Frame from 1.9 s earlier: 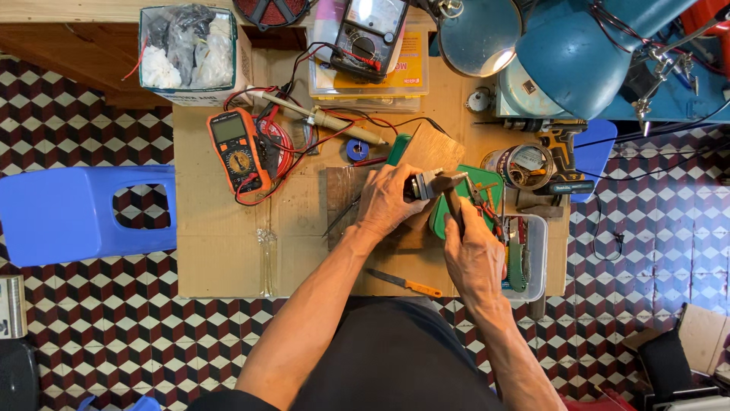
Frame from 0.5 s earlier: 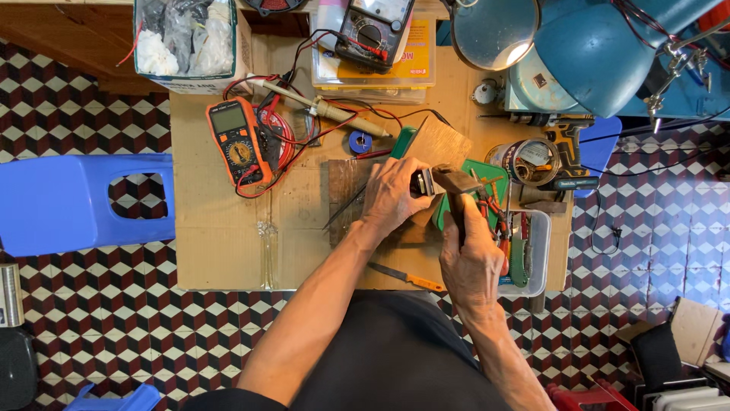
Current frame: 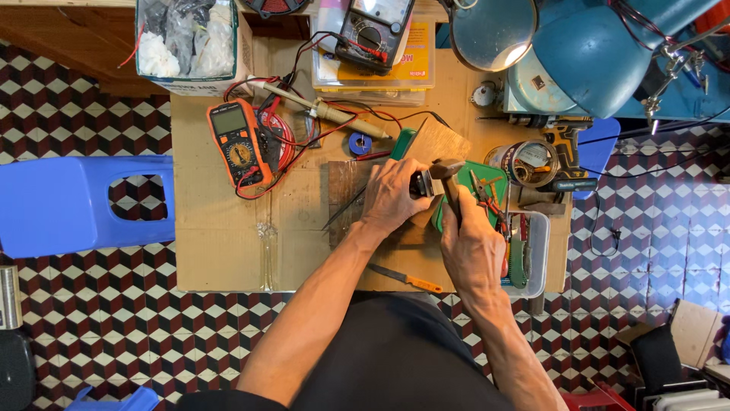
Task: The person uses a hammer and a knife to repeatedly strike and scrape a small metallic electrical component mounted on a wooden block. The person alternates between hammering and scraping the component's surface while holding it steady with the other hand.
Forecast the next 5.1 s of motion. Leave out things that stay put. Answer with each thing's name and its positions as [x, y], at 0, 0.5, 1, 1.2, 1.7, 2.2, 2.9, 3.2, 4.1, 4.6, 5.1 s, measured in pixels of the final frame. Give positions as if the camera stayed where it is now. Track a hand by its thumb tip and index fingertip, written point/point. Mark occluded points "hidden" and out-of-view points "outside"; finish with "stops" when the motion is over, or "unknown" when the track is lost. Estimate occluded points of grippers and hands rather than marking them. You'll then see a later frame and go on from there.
hammer with wooden handle: [452, 194] [446, 194] [456, 206] [454, 203] [448, 204] [460, 201] [445, 196] [456, 205] [459, 206] [494, 226] [518, 256]
small metal transformer: [424, 183] [425, 186] [424, 185] [422, 184] [423, 184] [424, 183] [423, 185] [423, 185] [427, 182] [432, 182] [454, 185]
left hand: [431, 198]/[424, 171] [430, 201]/[420, 173] [428, 203]/[424, 173] [428, 198]/[422, 174] [428, 198]/[423, 172] [429, 199]/[422, 173] [428, 200]/[421, 173] [427, 201]/[422, 172] [428, 198]/[421, 169] [427, 199]/[424, 168] [453, 209]/[437, 174]
right hand: [446, 211]/[455, 193] [443, 208]/[453, 190] [448, 217]/[458, 195] [450, 220]/[459, 196] [445, 218]/[452, 196] [447, 216]/[458, 194] [445, 206]/[454, 186] [445, 210]/[456, 188] [448, 220]/[459, 199] [484, 239]/[498, 222] [508, 266]/[518, 257]

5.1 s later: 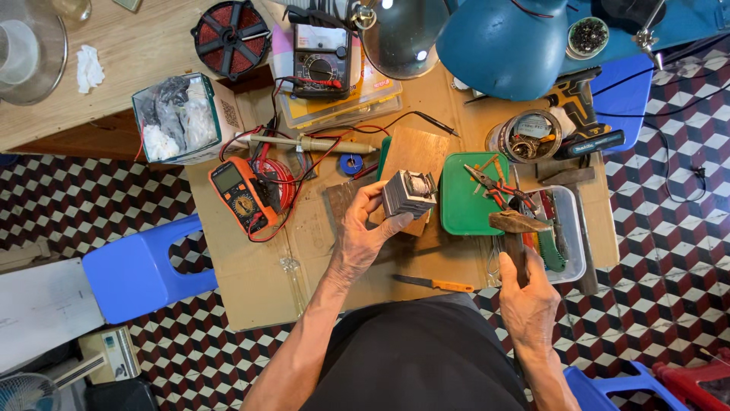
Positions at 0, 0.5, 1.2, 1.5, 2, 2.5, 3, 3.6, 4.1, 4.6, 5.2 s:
hammer with wooden handle: [516, 244] [508, 241] [431, 211] [421, 201] [418, 198] [412, 196] [414, 196] [404, 207] [411, 202] [404, 199] [399, 205]
small metal transformer: [409, 193] [413, 191] [399, 186] [398, 190] [396, 187] [394, 189] [399, 185] [394, 190] [398, 187] [393, 189] [392, 192]
left hand: [409, 219]/[395, 185] [408, 214]/[398, 183] [403, 202]/[388, 178] stops
right hand: [504, 257]/[518, 245] [500, 256]/[510, 243] [431, 228]/[441, 199] [421, 214]/[428, 183] [419, 217]/[423, 189] [415, 208]/[419, 179] [413, 217]/[418, 186] [407, 219]/[407, 193] [408, 219]/[410, 192] [405, 214]/[410, 190] [402, 217]/[406, 193]

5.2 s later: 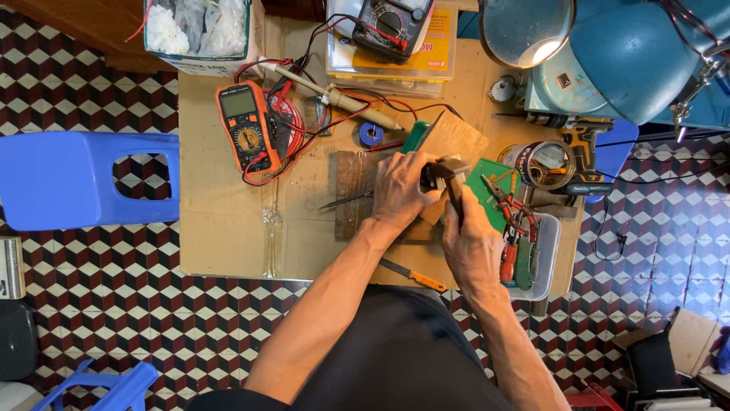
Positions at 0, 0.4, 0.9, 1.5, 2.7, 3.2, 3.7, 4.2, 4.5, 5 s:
hammer with wooden handle: [454, 192] [470, 190] [478, 187] [472, 192] [492, 203] [522, 234] [498, 207] [480, 187] [476, 189] [467, 197]
left hand: [439, 191]/[435, 162] [440, 185]/[434, 158] [439, 189]/[432, 159] [442, 184]/[435, 158] [434, 186]/[434, 155] [435, 174]/[435, 153] [434, 195]/[446, 164] [433, 191]/[442, 158] stops
right hand: [453, 204]/[465, 182] [462, 208]/[475, 187] [467, 205]/[480, 184] [464, 211]/[473, 192] [485, 218]/[496, 199] [510, 247]/[513, 235] [491, 226]/[506, 201] [477, 205]/[489, 183] [472, 207]/[481, 186] [467, 212]/[478, 189]

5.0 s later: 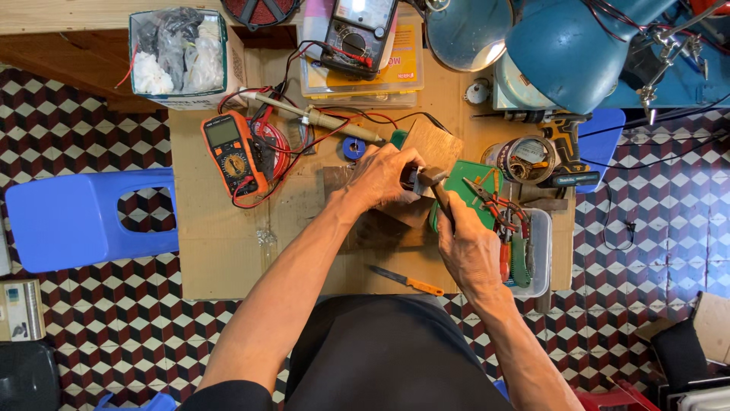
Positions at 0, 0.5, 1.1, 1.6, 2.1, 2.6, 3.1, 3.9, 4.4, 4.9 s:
hammer with wooden handle: [441, 198] [468, 199] [485, 221] [461, 217] [437, 210] [436, 196] [439, 197] [458, 220] [495, 257] [494, 249]
left hand: [420, 195]/[420, 163] [414, 197]/[420, 167] [405, 191]/[411, 171] [419, 200]/[409, 173] [420, 201]/[410, 172] [418, 196]/[411, 172] [421, 198]/[409, 171] [418, 199]/[410, 170] [427, 198]/[415, 170] [418, 181]/[413, 176]
right hand: [443, 212]/[451, 190] [462, 218]/[473, 193] [474, 237]/[485, 218] [453, 234]/[466, 211] [436, 223]/[441, 199] [432, 207]/[442, 180] [434, 208]/[444, 183] [452, 234]/[463, 208] [484, 260]/[498, 255] [482, 252]/[495, 245]

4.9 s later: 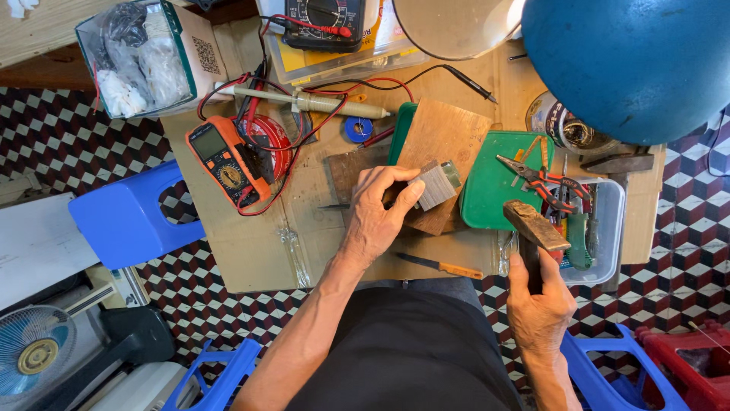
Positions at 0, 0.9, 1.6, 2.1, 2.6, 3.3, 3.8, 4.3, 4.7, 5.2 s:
hammer with wooden handle: [532, 252] [462, 229] [463, 234] [487, 227] [447, 212] [429, 207] [444, 203] [474, 222] [505, 259] [494, 276]
small metal transformer: [433, 186] [422, 189] [425, 189] [423, 184] [420, 184] [412, 187] [413, 185] [419, 181] stops
left hand: [419, 188]/[414, 177] [429, 207]/[409, 179] [430, 207]/[409, 177] [422, 212]/[402, 162] [427, 204]/[411, 166] stops
right hand: [515, 257]/[534, 245] [452, 248]/[473, 217] [455, 254]/[472, 221] [474, 250]/[498, 214] [439, 227]/[458, 190] [426, 225]/[438, 191] [439, 228]/[451, 194] [463, 244]/[481, 212] [494, 280]/[517, 257] [487, 295]/[503, 278]

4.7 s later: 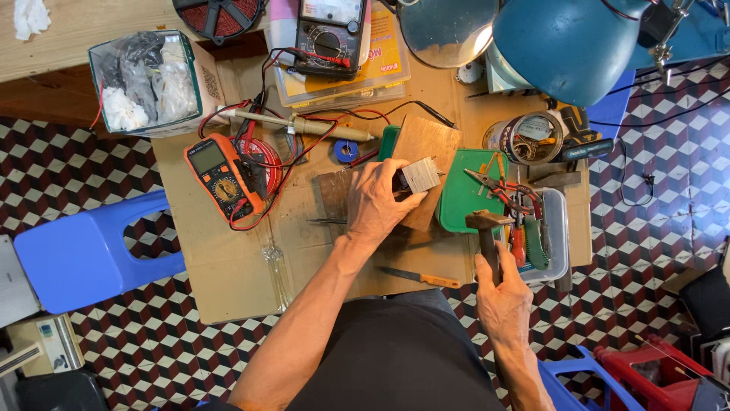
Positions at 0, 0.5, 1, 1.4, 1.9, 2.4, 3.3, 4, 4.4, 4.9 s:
hammer with wooden handle: [488, 242] [479, 262] [474, 257] [471, 254] [471, 253] [472, 252] [481, 261] [430, 213] [429, 207] [424, 198]
small metal transformer: [417, 176] [419, 176] [419, 177] [418, 176] [417, 176] [419, 176] [413, 181] [412, 178] [410, 179] [402, 182]
left hand: [421, 197]/[405, 168] [423, 199]/[406, 166] [421, 198]/[405, 166] [421, 197]/[406, 166] [421, 197]/[406, 166] [422, 198]/[406, 166] [409, 187]/[403, 165] [408, 199]/[399, 166] stops
right hand: [481, 259]/[497, 241] [475, 278]/[486, 265] [470, 273]/[480, 260] [467, 270]/[475, 258] [468, 268]/[477, 257] [468, 267]/[478, 256] [474, 275]/[484, 264] [431, 227]/[440, 197] [428, 225]/[433, 197] [422, 215]/[431, 187]

